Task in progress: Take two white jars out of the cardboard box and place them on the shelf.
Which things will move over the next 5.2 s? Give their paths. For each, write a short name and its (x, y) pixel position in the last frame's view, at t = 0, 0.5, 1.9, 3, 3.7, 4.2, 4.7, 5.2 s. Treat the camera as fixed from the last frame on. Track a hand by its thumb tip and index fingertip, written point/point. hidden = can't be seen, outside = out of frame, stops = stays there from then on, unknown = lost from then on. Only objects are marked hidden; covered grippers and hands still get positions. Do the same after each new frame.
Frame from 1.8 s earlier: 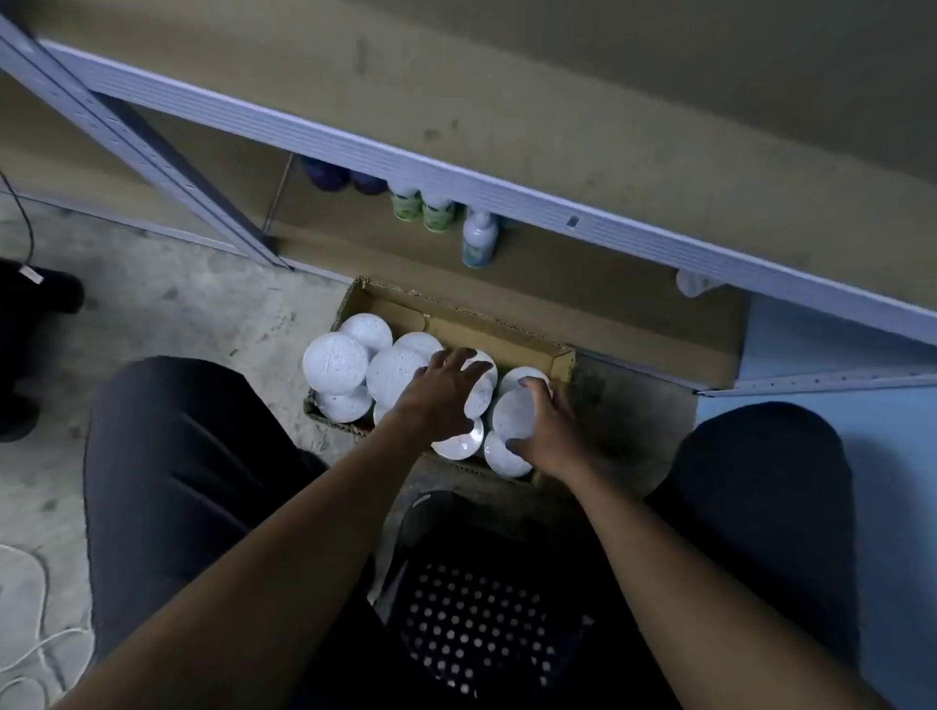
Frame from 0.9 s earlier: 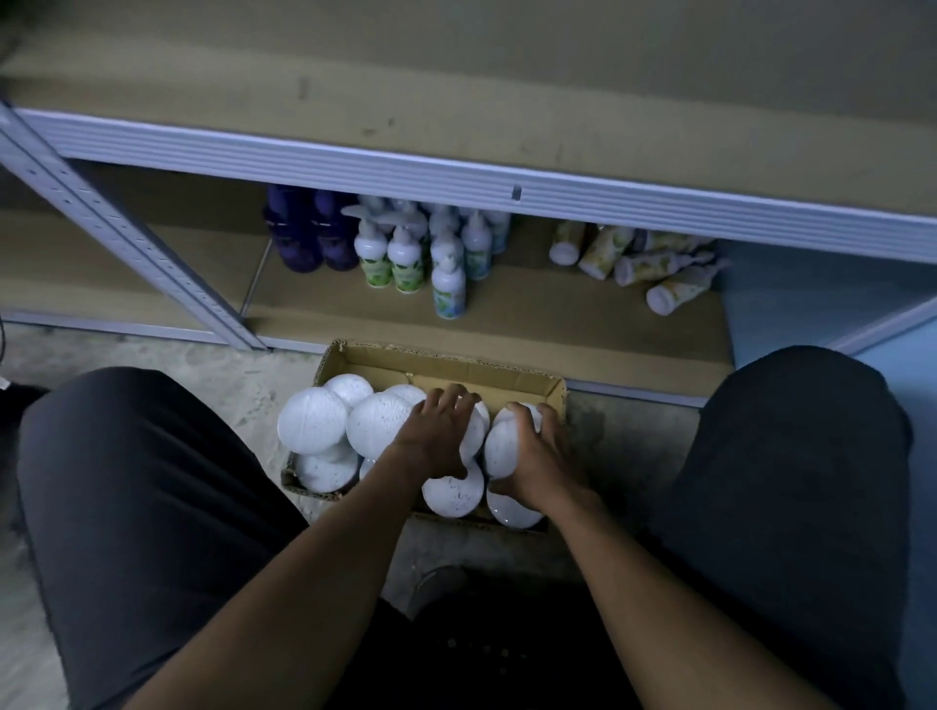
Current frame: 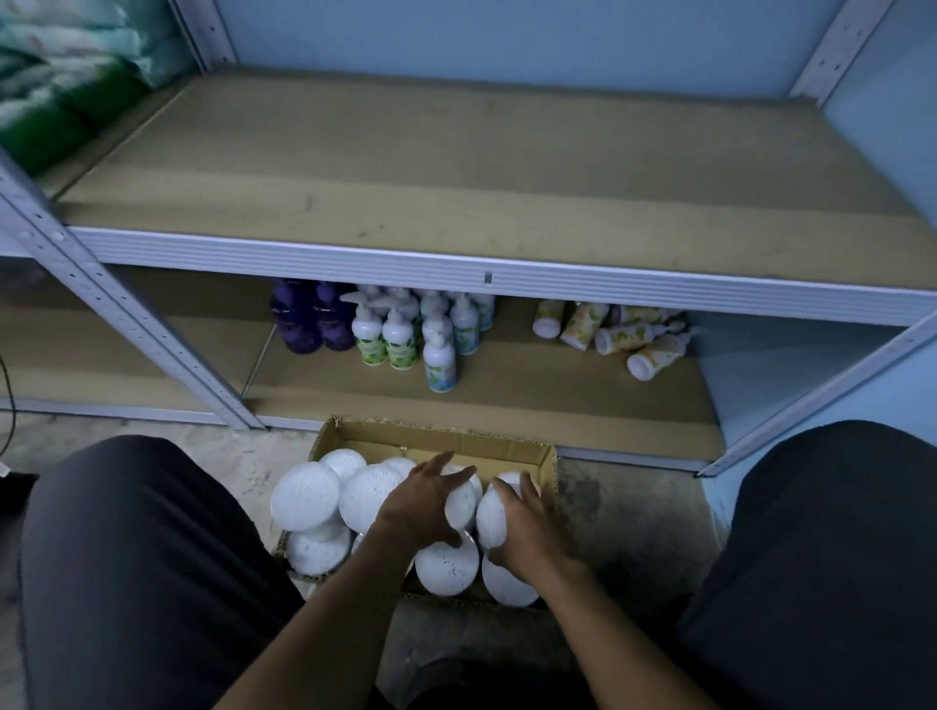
white jar: (460, 501) (469, 486) (622, 188) (634, 221) (653, 202) (678, 179) (690, 144) (711, 113)
white jar: (498, 515) (512, 501) (748, 201) (748, 229) (753, 218) (770, 195) (778, 150) (792, 118)
left hand: (462, 540)/(470, 460) (478, 513)/(473, 435) (711, 175)/(667, 113) (726, 199)/(696, 132) (719, 178)/(700, 119) (757, 146)/(716, 96) (743, 111)/(747, 73) (750, 83)/(760, 52)
right hand: (486, 545)/(493, 471) (504, 533)/(507, 462) (746, 184)/(757, 88) (749, 205)/(750, 142) (760, 216)/(762, 138) (806, 190)/(785, 119) (788, 137)/(804, 81) (796, 105)/(818, 60)

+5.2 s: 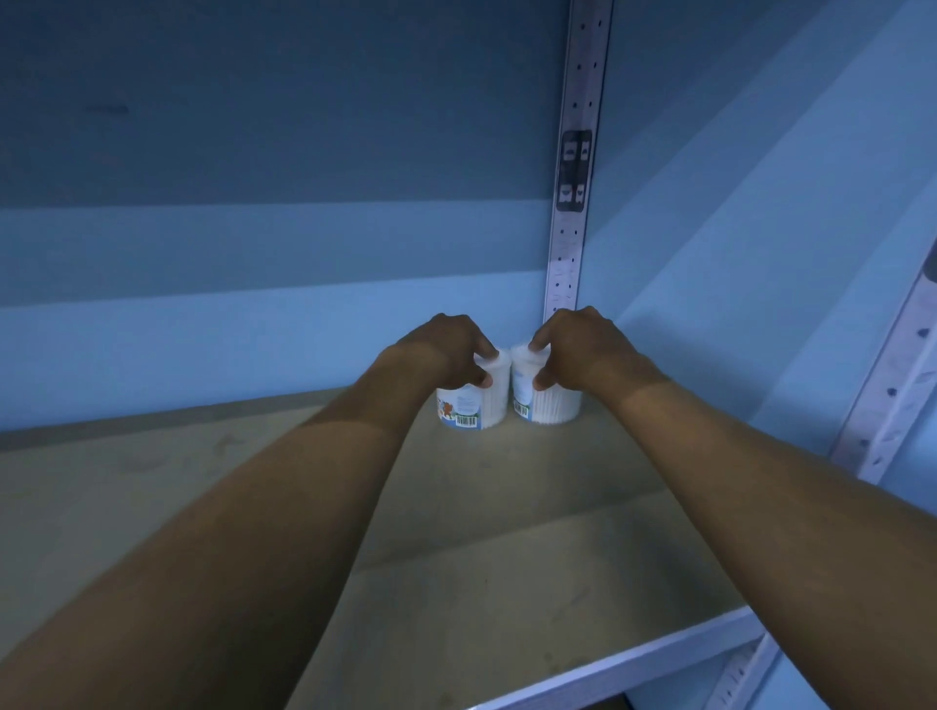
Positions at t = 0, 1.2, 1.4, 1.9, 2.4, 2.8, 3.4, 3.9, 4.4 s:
white jar: (474, 392) (481, 361) (481, 362) (479, 353) stops
white jar: (546, 386) (542, 357) (542, 356) (547, 345) stops
left hand: (488, 379)/(489, 347) (498, 343)/(496, 321) (498, 337)/(497, 316) (458, 388)/(449, 341) (243, 648)/(263, 536) outside outside outside outside
right hand: (537, 391)/(539, 349) (527, 356)/(538, 314) (531, 352)/(538, 315) (505, 394)/(515, 352) (371, 619)/(378, 518) outside outside outside outside

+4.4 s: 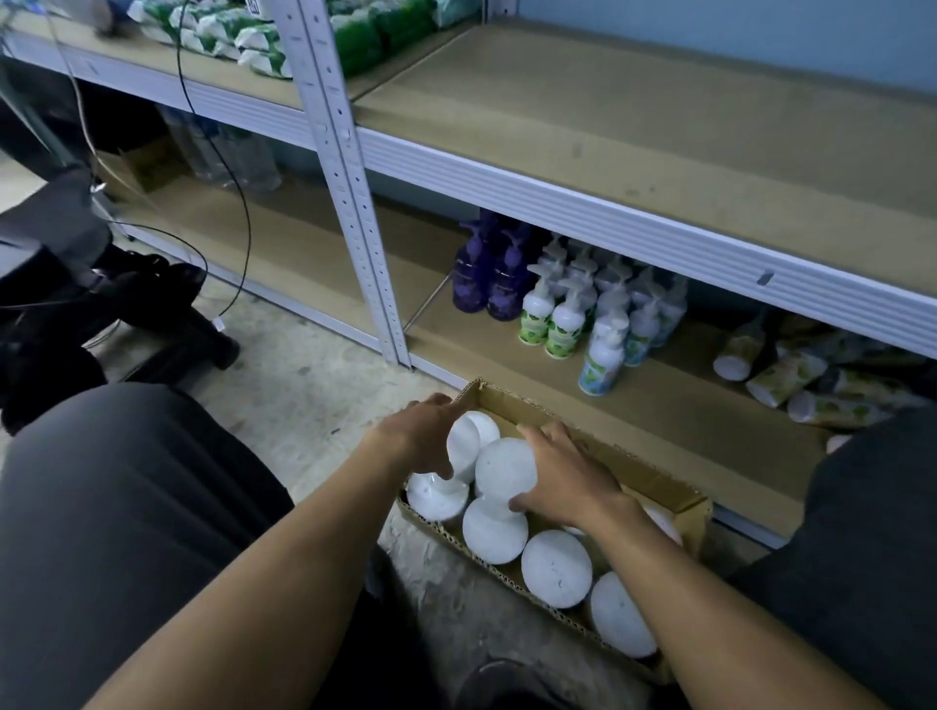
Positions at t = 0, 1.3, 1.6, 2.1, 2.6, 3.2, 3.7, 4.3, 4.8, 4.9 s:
white jar: (457, 447) (466, 435) (477, 422) (552, 381) (931, 207) outside outside outside outside outside
white jar: (507, 473) (513, 460) (529, 447) (638, 414) outside outside outside outside outside outside
left hand: (446, 476)/(468, 399) (462, 464)/(471, 397) (482, 446)/(481, 372) (570, 403)/(566, 318) (920, 260)/(934, 93) outside outside outside outside outside
right hand: (508, 506)/(523, 427) (513, 492)/(503, 429) (534, 473)/(514, 409) (630, 429)/(621, 341) outside outside outside outside outside outside

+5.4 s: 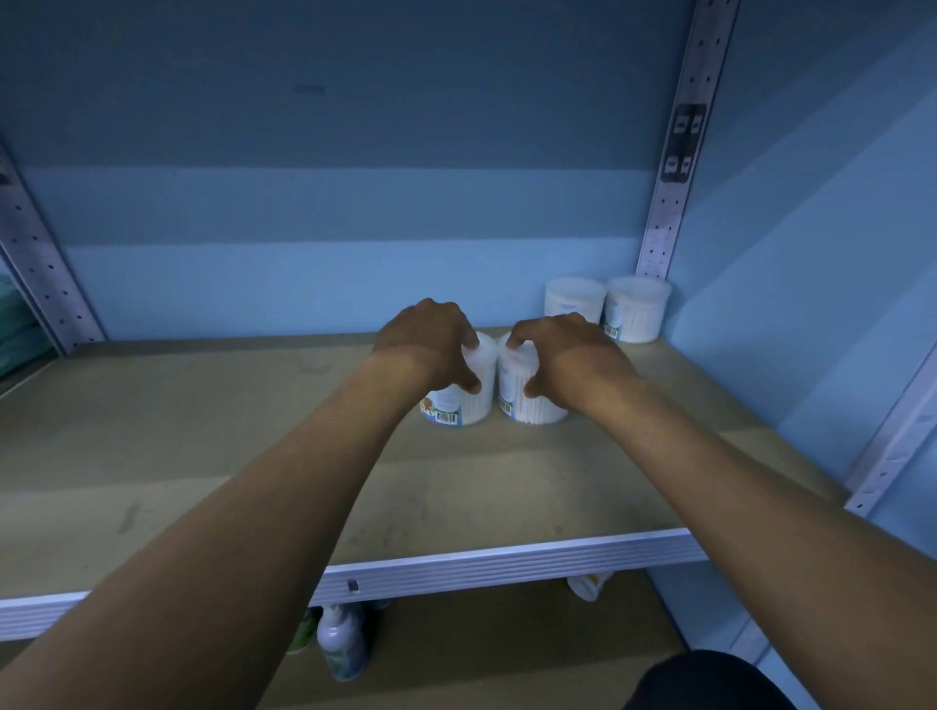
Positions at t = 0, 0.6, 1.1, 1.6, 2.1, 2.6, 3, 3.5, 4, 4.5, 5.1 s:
white jar: (461, 384) (461, 351) (461, 333) (462, 321) stops
white jar: (530, 381) (521, 346) (516, 328) (514, 317) (514, 317) (520, 309) stops
left hand: (479, 386)/(473, 336) (481, 350)/(469, 311) (480, 328)/(469, 295) (480, 318)/(469, 287) (480, 314)/(470, 284) (442, 347)/(436, 304) (403, 409)/(403, 345) (374, 538)/(392, 457) (377, 647)/(391, 549) outside/(370, 661) outside
right hand: (534, 382)/(511, 335) (522, 338)/(505, 310) (521, 327)/(502, 297) (517, 316)/(502, 283) (513, 320)/(503, 284) (470, 346)/(477, 306) (426, 409)/(434, 346) (418, 568)/(424, 463) (431, 693)/(425, 582) outside/(429, 661) outside

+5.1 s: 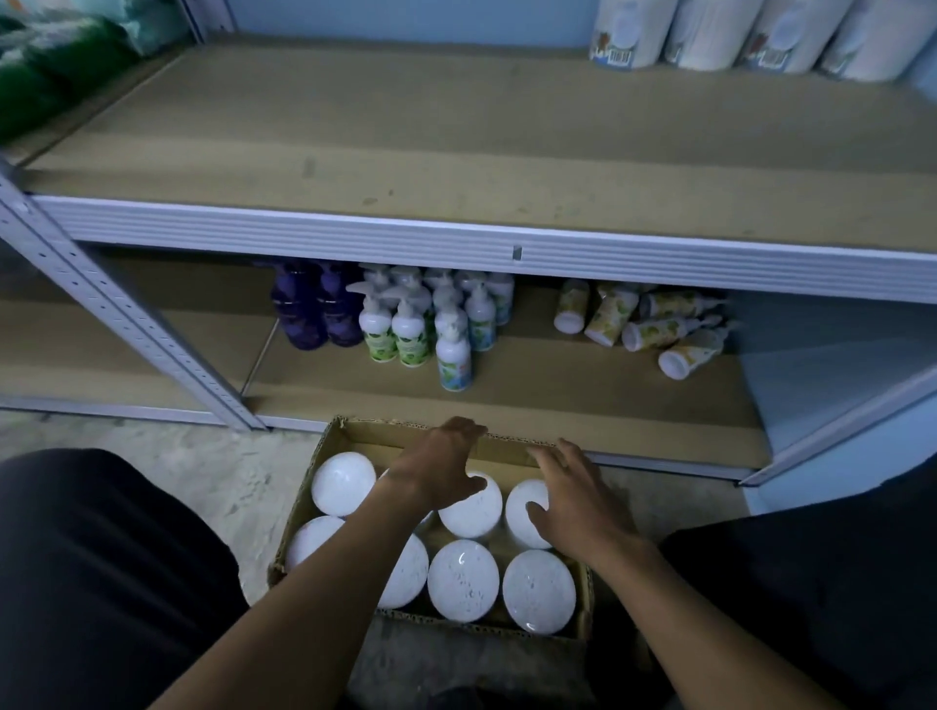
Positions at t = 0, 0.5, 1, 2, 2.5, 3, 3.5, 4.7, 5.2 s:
white jar: (471, 507) (471, 507) (485, 500) (489, 479) (490, 449) (497, 283) (502, 118) (498, 121) (486, 90)
white jar: (530, 512) (530, 512) (522, 510) (529, 487) (559, 443) (623, 295) (647, 128) (602, 137) (578, 97)
left hand: (484, 478)/(486, 419) (490, 515)/(486, 451) (500, 526)/(483, 453) (495, 508)/(486, 421) (513, 469)/(490, 390) (557, 291)/(503, 202) (572, 96)/(527, 20) (526, 129)/(529, 51) (516, 93)/(510, 24)
right hand: (530, 500)/(530, 441) (513, 519)/(520, 460) (485, 525)/(517, 474) (531, 505)/(520, 441) (546, 466)/(542, 362) (589, 301)/(578, 182) (601, 103)/(609, 10) (616, 130)/(589, 53) (590, 88)/(574, 37)

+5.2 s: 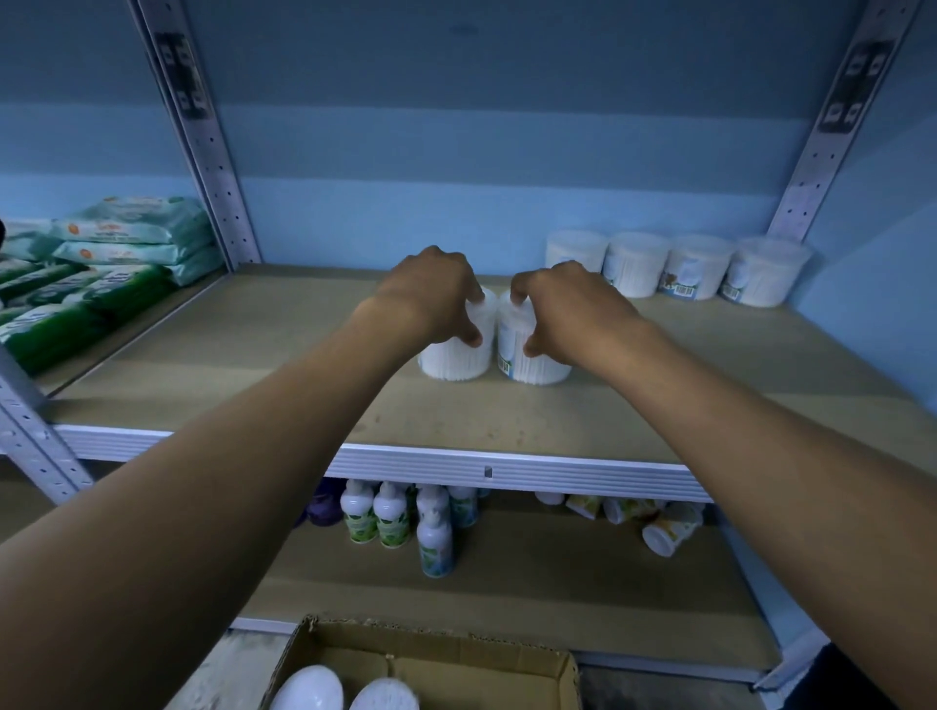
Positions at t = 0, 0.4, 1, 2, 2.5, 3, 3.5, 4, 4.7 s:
white jar: (458, 338) (455, 316) (456, 290) (461, 266) (462, 264) (459, 260) (459, 260) (459, 260) hidden
white jar: (531, 341) (523, 316) (514, 292) (506, 266) (505, 265) (510, 262) (510, 262) (510, 262) hidden
left hand: (482, 340)/(476, 289) (478, 315)/(471, 271) (475, 285)/(467, 249) (475, 262)/(469, 228) (477, 258)/(471, 224) (464, 288)/(459, 241) (435, 402)/(429, 323) (364, 552)/(359, 458) (310, 698)/(312, 615)
right hand: (539, 338)/(524, 303) (523, 316)/(513, 279) (512, 289)/(506, 254) (514, 260)/(507, 244) (515, 263)/(510, 245) (495, 275)/(491, 226) (462, 395)/(466, 318) (418, 533)/(405, 446) (394, 696)/(363, 609)

